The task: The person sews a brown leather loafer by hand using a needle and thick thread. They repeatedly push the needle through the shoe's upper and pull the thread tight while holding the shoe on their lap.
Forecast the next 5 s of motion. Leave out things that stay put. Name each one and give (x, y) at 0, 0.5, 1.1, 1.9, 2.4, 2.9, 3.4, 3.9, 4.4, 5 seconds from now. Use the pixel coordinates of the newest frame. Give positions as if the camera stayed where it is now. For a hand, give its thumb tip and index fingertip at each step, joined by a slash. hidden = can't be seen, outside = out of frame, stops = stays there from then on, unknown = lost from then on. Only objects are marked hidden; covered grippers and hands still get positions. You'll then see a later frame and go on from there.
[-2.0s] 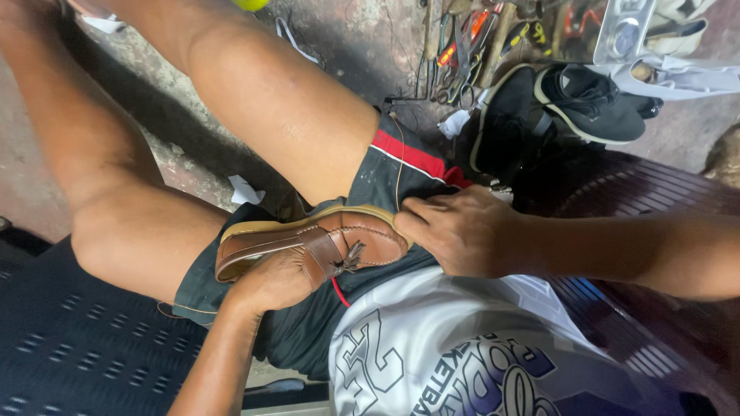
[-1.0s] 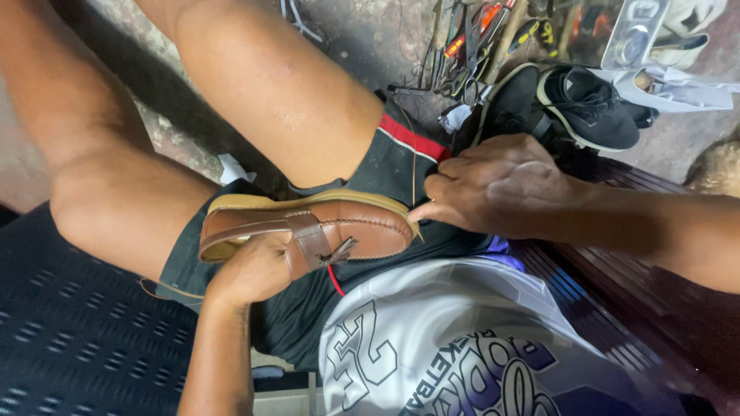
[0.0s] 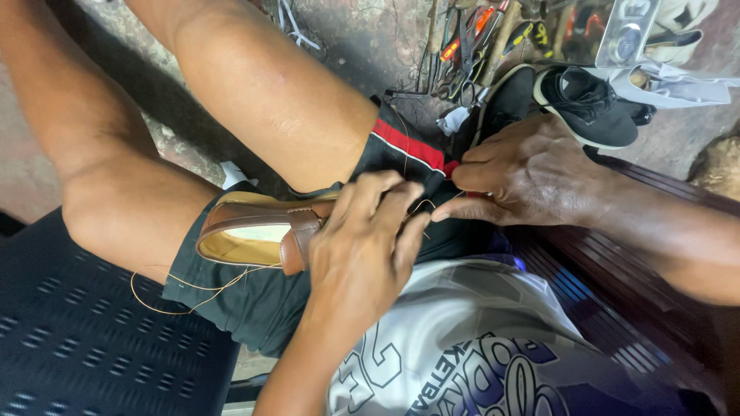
brown leather loafer: (298, 232) (304, 225) (302, 230) (302, 234) (309, 244) (309, 246) (284, 240) (336, 232) (337, 229) (323, 231)
stitching awl needle: (462, 194) (463, 195) (436, 225) (485, 202) (449, 167) (488, 181) (456, 216) (450, 220) (452, 212) (438, 222)
thick tan thread: (425, 208) (433, 209) (410, 200) (435, 231) (420, 196) (423, 202) (202, 297) (171, 292) (240, 274) (240, 263)
left hand: (423, 218)/(414, 192) (424, 214)/(422, 193) (401, 209)/(401, 210) (438, 258)/(417, 163) (452, 272)/(379, 154) (451, 251)/(377, 148) (348, 283)/(355, 238) (299, 281)/(261, 267) (293, 290)/(283, 306) (198, 284)/(175, 303)
right hand: (444, 216)/(484, 184) (447, 224)/(483, 186) (421, 250)/(432, 227) (461, 229)/(491, 218) (464, 173)/(466, 163) (508, 179)/(492, 165) (462, 243)/(440, 211) (418, 258)/(419, 205) (421, 251)/(420, 201) (406, 250)/(405, 216)

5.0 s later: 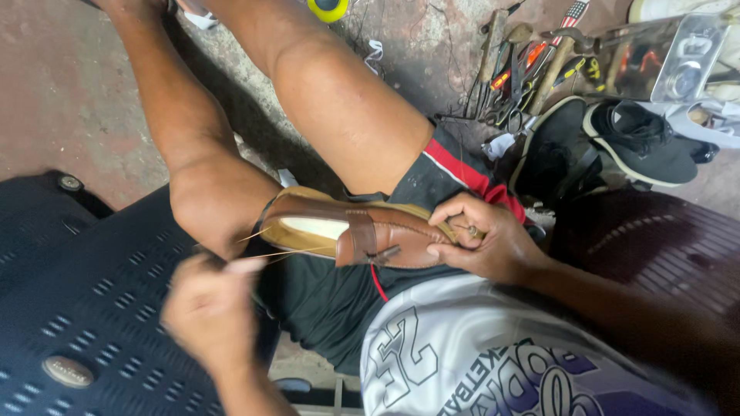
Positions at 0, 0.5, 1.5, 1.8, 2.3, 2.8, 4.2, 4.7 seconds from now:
brown leather loafer: (358, 231) (365, 231) (352, 235) (346, 232) (341, 228) (338, 223) (349, 233) (342, 234)
stitching awl needle: (467, 232) (474, 226) (471, 240) (456, 238) (466, 232) (444, 257) (454, 238) (448, 248)
thick tan thread: (283, 252) (244, 253) (240, 253) (233, 253) (229, 240) (230, 243) (240, 245) (247, 246)
left hand: (247, 266)/(227, 280) (215, 285)/(206, 266) (343, 247)/(338, 262) (327, 257)/(322, 254) (354, 249)/(346, 255) (372, 247)/(327, 262) (367, 293)/(378, 246) (365, 284)/(408, 254)
right hand: (434, 256)/(436, 224) (443, 254)/(441, 218) (447, 299)/(429, 193) (439, 284)/(441, 229) (445, 252)/(464, 258) (417, 265)/(437, 268) (493, 234)/(460, 230) (474, 252)/(442, 240)

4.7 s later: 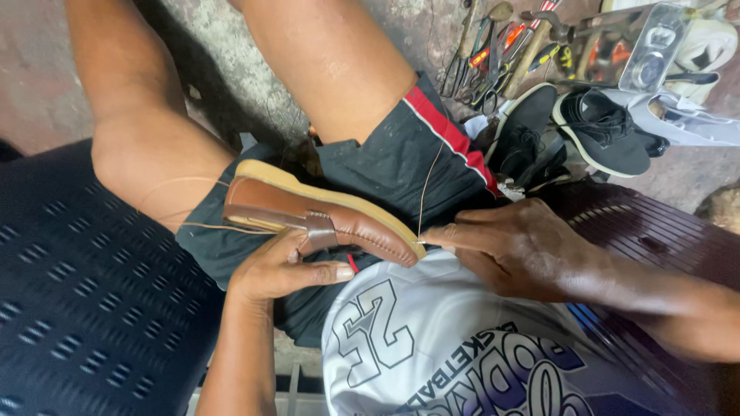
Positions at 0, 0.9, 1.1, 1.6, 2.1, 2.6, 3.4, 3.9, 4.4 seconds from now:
brown leather loafer: (323, 217) (327, 217) (329, 223) (331, 231) (325, 220) (329, 213) (321, 215) (326, 206) (331, 222)
stitching awl needle: (435, 239) (431, 238) (432, 245) (426, 248) (422, 232) (432, 232) (422, 237) (414, 225) (434, 229)
thick tan thread: (206, 225) (201, 236) (201, 241) (208, 247) (207, 240) (209, 227) (207, 226) (208, 215) (246, 264)
left hand: (348, 278)/(395, 245) (350, 276)/(369, 244) (352, 273)/(371, 236) (360, 291)/(393, 257) (360, 281)/(381, 248) (358, 274)/(372, 245) (371, 275)/(394, 240) (392, 257)/(410, 234) (172, 288)/(160, 286)
right hand: (462, 245)/(430, 229) (464, 261)/(439, 234) (454, 265)/(438, 242) (440, 273)/(435, 250) (454, 254)/(428, 234) (450, 231)/(430, 230) (447, 259)/(434, 242) (430, 247)/(431, 236) (444, 227)/(448, 221)

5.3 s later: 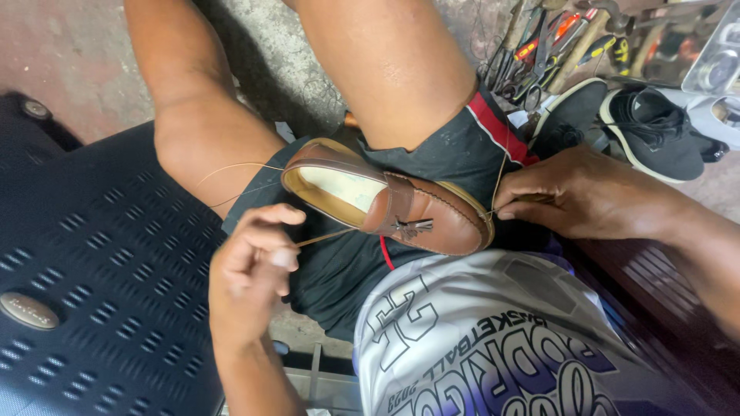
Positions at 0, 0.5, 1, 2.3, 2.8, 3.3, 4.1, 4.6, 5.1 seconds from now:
brown leather loafer: (388, 202) (377, 206) (376, 205) (372, 209) (371, 211) (364, 213) (368, 193) (363, 191) (358, 199)
stitching awl needle: (509, 206) (505, 208) (485, 222) (475, 220) (480, 222) (500, 204) (513, 202) (523, 213) (539, 206)
thick tan thread: (321, 238) (253, 168) (219, 161) (223, 147) (225, 149) (481, 209) (486, 208) (482, 209) (481, 232)
left hand: (291, 248)/(295, 249) (358, 222)/(366, 214) (387, 227)/(394, 229) (381, 232)/(386, 228) (378, 231)/(384, 226) (345, 236)/(358, 236) (482, 204)/(476, 193) (454, 199)/(460, 172) (483, 258)/(483, 167)
right hand: (505, 220)/(493, 207) (498, 223)/(492, 210) (517, 236)/(500, 223) (486, 234)/(481, 218) (498, 229)/(503, 218) (507, 202)/(550, 182) (505, 218)/(550, 196) (493, 237)/(482, 201) (507, 228)/(508, 225)

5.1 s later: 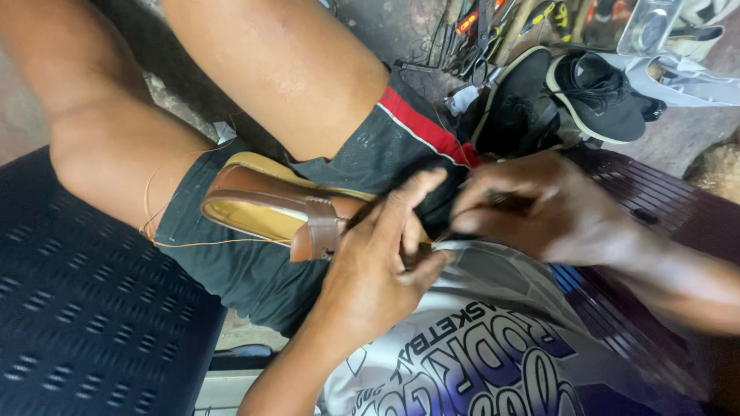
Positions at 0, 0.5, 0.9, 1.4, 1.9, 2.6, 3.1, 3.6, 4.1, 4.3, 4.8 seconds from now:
brown leather loafer: (310, 214) (318, 219) (321, 211) (327, 222) (330, 210) (341, 217) (335, 213) (333, 217) (329, 219) (324, 214) (316, 208)
stitching awl needle: (495, 206) (477, 221) (463, 232) (456, 232) (455, 217) (457, 213) (453, 217) (469, 226) (467, 232) (471, 218) (456, 236)
thick tan thread: (439, 237) (478, 164) (436, 199) (439, 228) (191, 231) (167, 228) (171, 215) (178, 209) (185, 210) (172, 203) (171, 214)
left hand: (443, 262)/(435, 171) (456, 264)/(423, 151) (455, 255)/(418, 143) (261, 230)/(276, 212) (306, 231)/(270, 251) (205, 261)/(205, 250) (314, 232)/(297, 242) (313, 229)/(313, 236) (311, 245)/(318, 218) (329, 237)/(316, 236) (319, 234)/(313, 240)
right hand: (466, 230)/(466, 226) (609, 66)/(596, 43) (484, 225)/(469, 198) (445, 274)/(430, 214) (420, 252)/(417, 204) (425, 246)/(422, 200) (422, 250)/(419, 205) (463, 269)/(439, 170) (448, 234)/(453, 229) (447, 235)/(462, 232) (401, 238)/(423, 241)

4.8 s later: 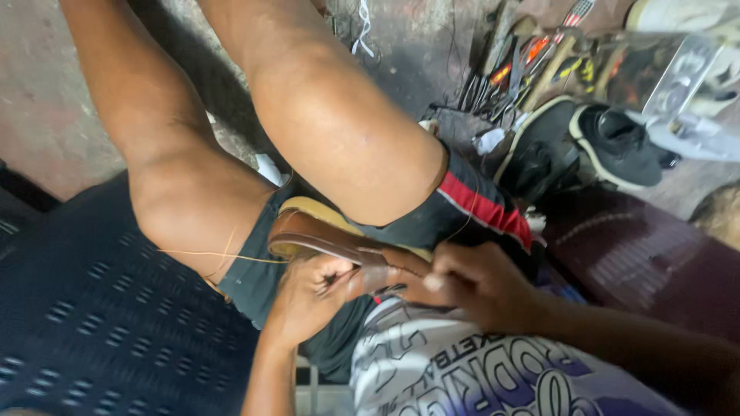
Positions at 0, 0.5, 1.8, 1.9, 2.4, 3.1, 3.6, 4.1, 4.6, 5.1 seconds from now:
brown leather loafer: (349, 247) (361, 257) (357, 258) (357, 251) (360, 255) (361, 258) (356, 253) (362, 256) stops
stitching awl needle: (485, 284) (472, 295) hidden hidden (461, 270) (463, 271) (449, 258) (467, 265) stops
thick tan thread: (220, 255) (240, 257) (479, 245) (479, 245) (251, 268) (241, 274) (238, 268) (246, 263) (260, 264) (248, 266)
left hand: (349, 271)/(344, 276) (356, 304)/(350, 254) (375, 322)/(390, 285) (371, 310)/(384, 269) (382, 305)/(395, 275) (389, 307)/(399, 270) (396, 316)/(410, 274) (391, 317)/(397, 285) (411, 309)/(425, 287) (438, 267)/(429, 271)
right hand: (431, 281)/(450, 283) (441, 250)/(457, 266) (644, 78)/(631, 80) (576, 197)/(551, 186) (493, 276)/(459, 260) (499, 298)/(470, 272) (474, 286)/(453, 259) (487, 260)/(442, 256) (486, 262)/(451, 261) (497, 263)/(458, 254)

